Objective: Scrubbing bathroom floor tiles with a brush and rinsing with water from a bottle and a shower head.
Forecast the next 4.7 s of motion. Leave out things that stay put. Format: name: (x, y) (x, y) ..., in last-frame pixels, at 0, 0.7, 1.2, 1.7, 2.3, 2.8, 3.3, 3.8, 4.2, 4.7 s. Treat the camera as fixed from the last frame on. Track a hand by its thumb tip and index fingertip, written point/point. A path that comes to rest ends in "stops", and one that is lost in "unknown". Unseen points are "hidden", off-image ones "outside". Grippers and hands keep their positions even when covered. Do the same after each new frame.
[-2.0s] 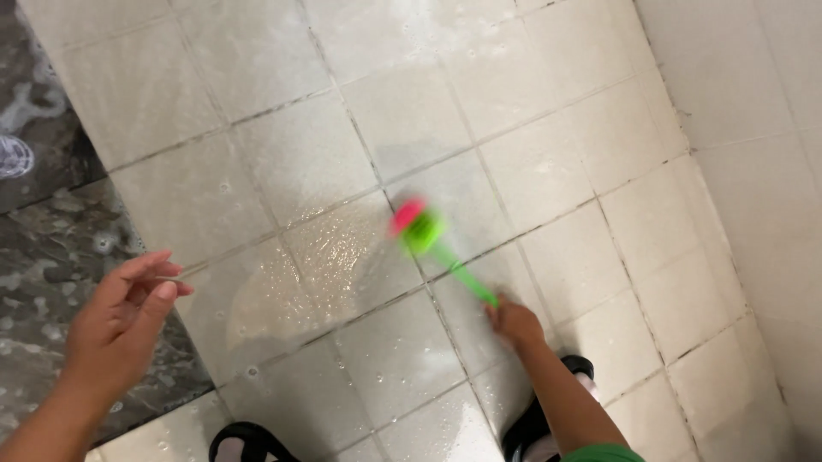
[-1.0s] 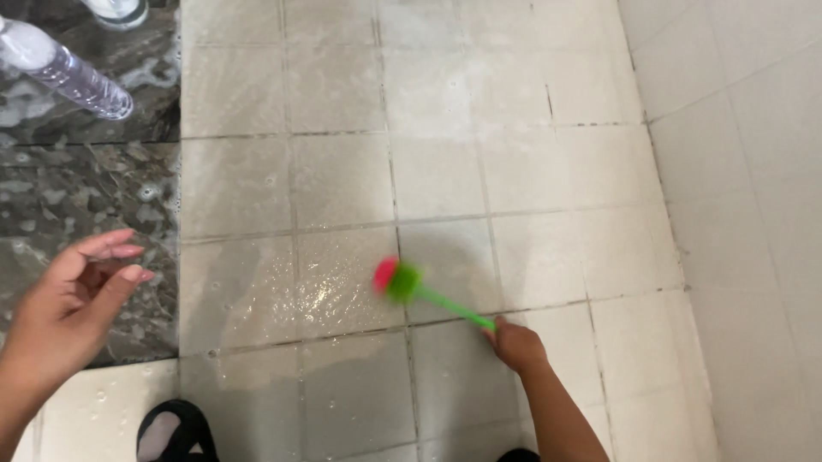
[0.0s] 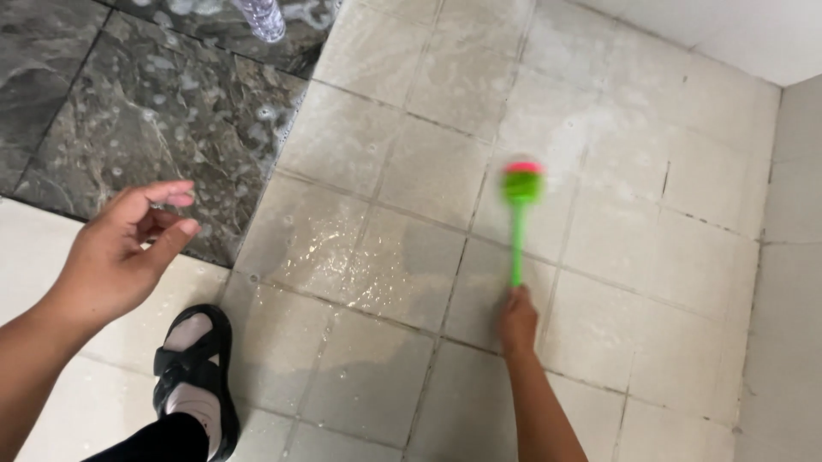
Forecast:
green toilet brush with pink tip: (519, 225) (485, 195) (441, 298) (581, 266) (466, 284) (557, 290) (474, 255) (405, 241) (399, 221) (314, 229)
left hand: (188, 227)/(186, 187) (168, 231)/(163, 193) (198, 221)/(207, 195) (183, 218)/(196, 189) (159, 212)/(167, 187) (206, 162)/(216, 143) (157, 132)/(165, 109) (95, 131)/(98, 108) (144, 123)/(150, 105) (159, 117)/(166, 92)
right hand: (517, 292)/(518, 290) (476, 260)/(478, 268) (497, 312)/(509, 310) (530, 312)/(530, 326) (511, 321)/(522, 327) (517, 344)/(515, 359) (474, 316)/(468, 331) (449, 290)/(457, 282) (426, 282)/(436, 286) (378, 243)/(394, 245)

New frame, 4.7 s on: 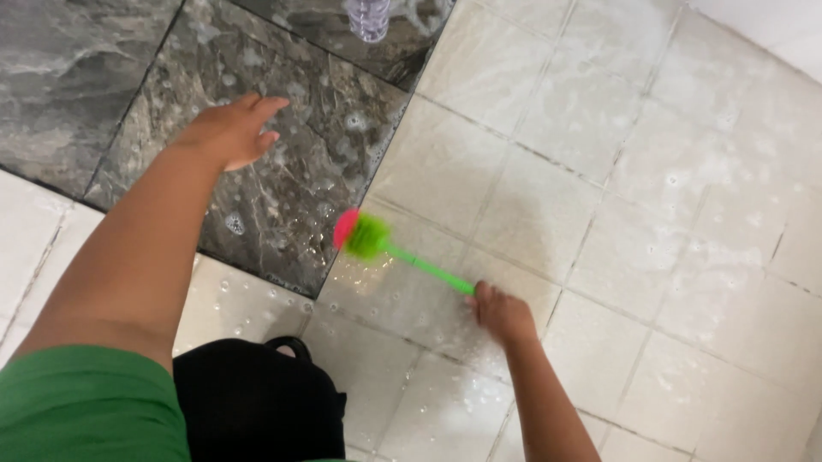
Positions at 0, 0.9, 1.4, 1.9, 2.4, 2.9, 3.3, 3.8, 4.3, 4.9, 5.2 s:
green toilet brush with pink tip: (407, 258) (558, 262) (570, 274) (473, 306) (497, 254) (552, 192) (554, 186) (459, 228) (627, 244) (540, 218) (487, 228)
left hand: (269, 135)/(276, 102) (277, 130)/(285, 99) (273, 119)/(276, 89) (315, 114)/(319, 93) (291, 119)/(285, 100) (293, 123)/(287, 104) (292, 120)/(286, 111) (264, 119)/(258, 94) (277, 120)/(276, 91) (291, 195)/(296, 177) (275, 201)/(280, 185)
right hand: (480, 286)/(493, 288) (525, 320)/(529, 332) (532, 334)/(533, 344) (530, 354)/(537, 361) (518, 319)/(531, 319) (516, 254)/(515, 270) (516, 249)/(519, 264) (515, 284)/(520, 284) (575, 274)/(558, 282) (568, 272)/(575, 275) (557, 260)/(564, 262)

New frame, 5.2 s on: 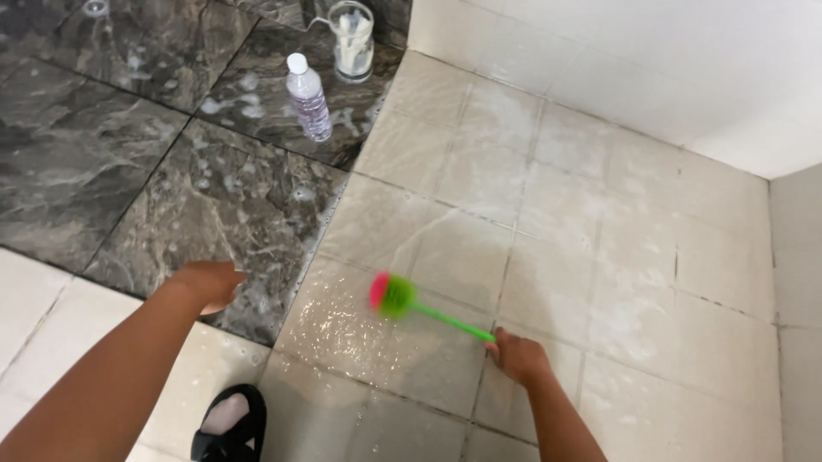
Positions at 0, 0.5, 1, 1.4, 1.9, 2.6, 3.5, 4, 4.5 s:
green toilet brush with pink tip: (433, 313) (458, 259) (507, 255) (495, 257) (464, 261) (488, 249) (428, 327) (481, 286) (548, 276)
left hand: (231, 294)/(238, 282) (224, 296)/(230, 285) (221, 286)/(227, 276) (217, 266)/(225, 260) (219, 261)/(232, 253) (225, 259)/(235, 250) (240, 263)/(251, 251) (254, 260)/(262, 245) (264, 260)/(268, 250)
right hand: (498, 334)/(508, 338) (484, 312)/(497, 314) (502, 314)/(505, 326) (492, 315)/(498, 328) (471, 323)/(478, 336) (471, 306)/(481, 309) (500, 338)/(513, 340) (514, 341)/(525, 350) (522, 325)/(521, 338)

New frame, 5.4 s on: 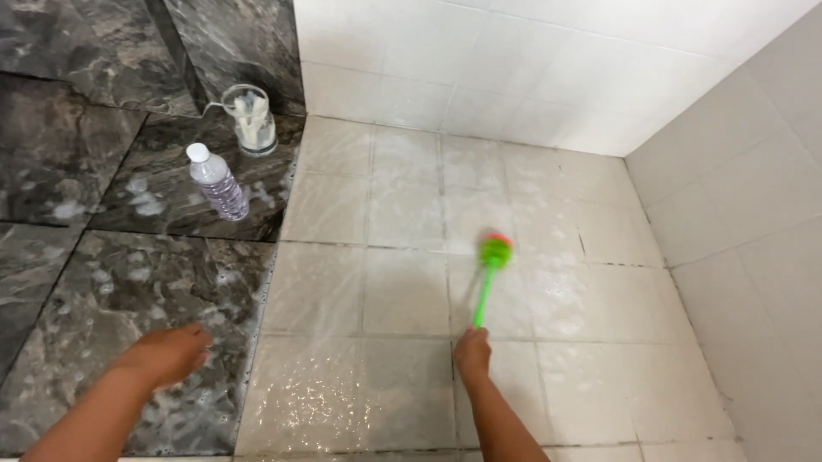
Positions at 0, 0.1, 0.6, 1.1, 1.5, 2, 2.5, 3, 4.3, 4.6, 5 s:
green toilet brush with pink tip: (488, 281) (404, 304) (430, 287) (423, 258) (355, 273) (380, 324) (420, 277) (480, 284) (445, 270) (472, 270) (467, 271)
left hand: (204, 358)/(207, 346) (202, 358)/(206, 345) (188, 351)/(190, 340) (179, 352)/(186, 337) (180, 349)/(189, 340) (193, 334)/(196, 324) (190, 337)/(192, 327) (195, 336)/(197, 324) (198, 340)/(198, 331) (203, 332)/(204, 322) (187, 274)/(186, 259)
right hand: (467, 328)/(475, 333) (453, 349)/(464, 346) (464, 339)/(472, 344) (414, 312)/(424, 322) (394, 321)/(408, 324) (444, 333)/(459, 338) (454, 321)/(464, 330) (456, 329)/(461, 343) (439, 327)/(447, 334) (460, 318)/(463, 330) (461, 323)/(467, 334)

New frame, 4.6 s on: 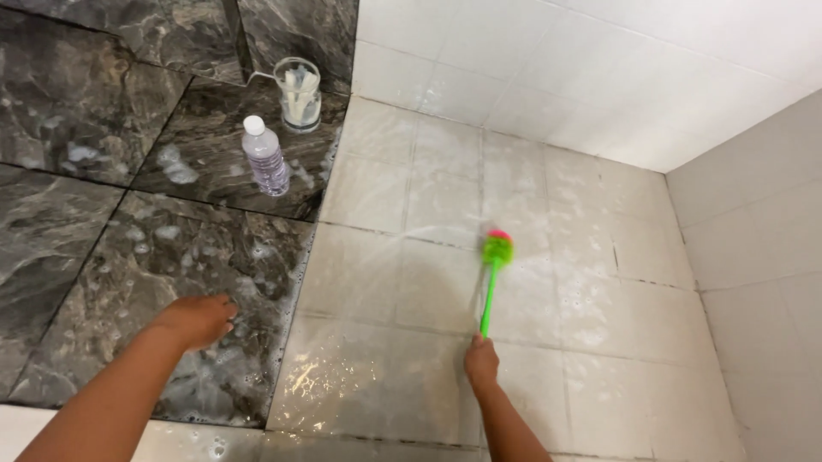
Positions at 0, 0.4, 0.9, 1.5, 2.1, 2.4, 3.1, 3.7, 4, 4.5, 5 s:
green toilet brush with pink tip: (492, 284) (486, 284) (457, 274) (353, 317) (434, 265) (550, 266) (466, 272) (482, 246) (378, 284) (393, 292) (443, 285)
left hand: (227, 327)/(228, 317) (218, 270)/(217, 254) (147, 310)/(134, 305) (180, 304)/(168, 300) (193, 296)/(181, 291) (199, 291)/(186, 284) (203, 303)/(191, 299) (221, 298)/(212, 292) (228, 291)/(220, 287) stops
right hand: (477, 332)/(478, 343) (478, 336)/(482, 347) (443, 320)/(450, 330) (410, 327)/(428, 328) (434, 322)/(440, 336) (531, 314)/(528, 330) (470, 328)/(476, 335) (457, 295)/(465, 306) (437, 315)/(447, 314) (456, 320)/(462, 322) (468, 341)/(473, 349)

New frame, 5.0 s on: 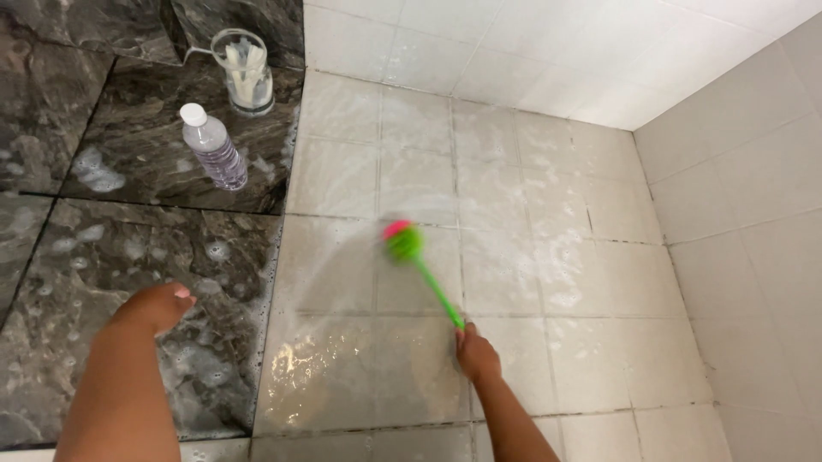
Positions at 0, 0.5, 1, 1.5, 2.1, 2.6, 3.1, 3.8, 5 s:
green toilet brush with pink tip: (426, 275) (449, 270) (431, 268) (301, 290) (409, 246) (449, 179) (492, 151) (417, 195) (367, 298)
left hand: (193, 301)/(182, 295) (205, 304)/(195, 300) (180, 301)/(171, 300) (221, 266)/(220, 263) (268, 267)/(265, 267) (292, 279)/(279, 275) (266, 288)/(264, 284) (234, 277)/(257, 275) (210, 280)/(223, 274)
right hand: (456, 330)/(461, 337) (434, 327)/(439, 336) (428, 328)/(433, 337) (367, 306)/(382, 311) (456, 291)/(464, 296) (468, 226)/(472, 235) (453, 184)/(458, 192) (462, 222)/(472, 226) (426, 264)/(434, 258)

